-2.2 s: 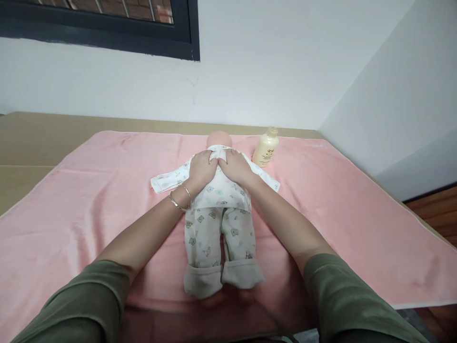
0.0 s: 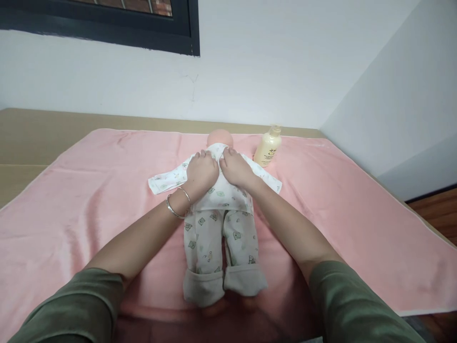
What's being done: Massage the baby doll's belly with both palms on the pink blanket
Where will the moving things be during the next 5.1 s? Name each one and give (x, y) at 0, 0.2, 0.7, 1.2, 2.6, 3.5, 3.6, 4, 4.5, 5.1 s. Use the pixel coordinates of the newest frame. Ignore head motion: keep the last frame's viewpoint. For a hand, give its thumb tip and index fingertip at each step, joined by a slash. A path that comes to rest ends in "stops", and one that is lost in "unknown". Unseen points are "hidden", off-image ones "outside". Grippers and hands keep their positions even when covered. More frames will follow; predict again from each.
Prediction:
left hand: (212, 160)/(212, 158) (218, 164)/(216, 156) (209, 154)/(211, 161) (213, 159)/(215, 162) (214, 157)/(216, 155) (213, 157)/(213, 161) (217, 161)/(216, 163) (214, 154)/(215, 160) (216, 161)/(215, 163) (220, 163)/(221, 161)
right hand: (222, 159)/(223, 152) (225, 154)/(227, 150) (222, 160)/(221, 152) (220, 163)/(223, 155) (220, 158)/(220, 154) (220, 157)/(221, 154) (223, 153)/(225, 153) (223, 165)/(227, 163) (226, 159)/(226, 163) (224, 155)/(225, 155)

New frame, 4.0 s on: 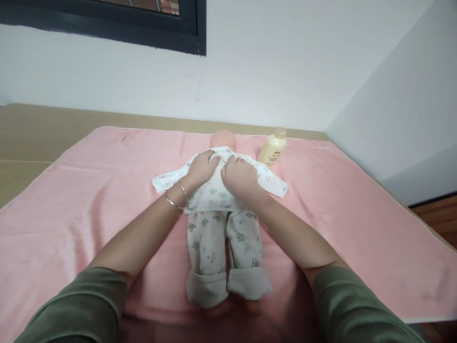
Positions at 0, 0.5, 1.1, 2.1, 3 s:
left hand: (219, 155)/(219, 161) (220, 162)/(219, 163) (224, 164)/(225, 162) (218, 156)/(223, 154) (217, 157)/(222, 153)
right hand: (228, 167)/(231, 164) (230, 160)/(230, 164) (229, 156)/(229, 155) (226, 160)/(222, 146) (226, 161)/(221, 149)

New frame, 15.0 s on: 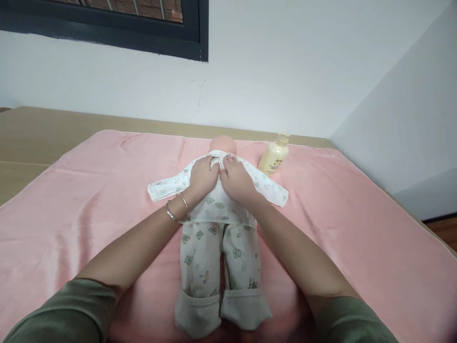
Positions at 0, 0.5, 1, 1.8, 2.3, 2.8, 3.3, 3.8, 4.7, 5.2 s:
left hand: (215, 163)/(218, 162) (216, 162)/(216, 157) (215, 164)/(219, 170) (219, 167)/(215, 169) (215, 163)/(217, 166) (215, 161)/(217, 168) (214, 160)/(216, 166) (222, 169)/(222, 164) (218, 165)/(216, 163) (224, 171)/(220, 162)
right hand: (222, 168)/(222, 159) (227, 163)/(230, 158) (221, 178)/(227, 164) (225, 168)/(223, 167) (228, 177)/(224, 174) (223, 171)/(231, 166) (226, 160)/(231, 158) (225, 161)/(230, 160) (229, 164)/(235, 161) (228, 160)/(229, 156)

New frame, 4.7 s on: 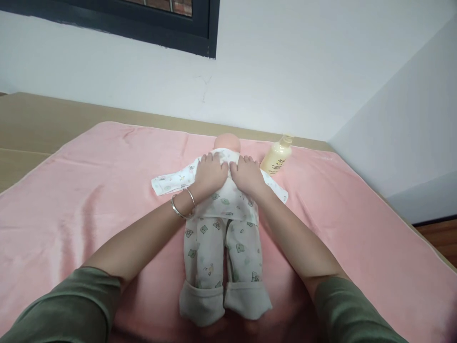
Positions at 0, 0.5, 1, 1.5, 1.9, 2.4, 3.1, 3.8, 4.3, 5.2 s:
left hand: (223, 162)/(220, 161) (229, 168)/(225, 160) (222, 162)/(219, 160) (221, 159)/(221, 161) (222, 160)/(222, 157) (224, 163)/(222, 156) (221, 164)/(224, 155) (221, 165)/(224, 155) (220, 165)/(224, 155) (213, 152)/(219, 154)
right hand: (233, 162)/(239, 160) (233, 157)/(233, 154) (230, 162)/(231, 160) (227, 167)/(229, 162) (228, 161)/(231, 156) (233, 157)/(231, 159) (231, 159)/(229, 146) (235, 158)/(227, 145) (234, 160)/(228, 146) (265, 146)/(257, 141)

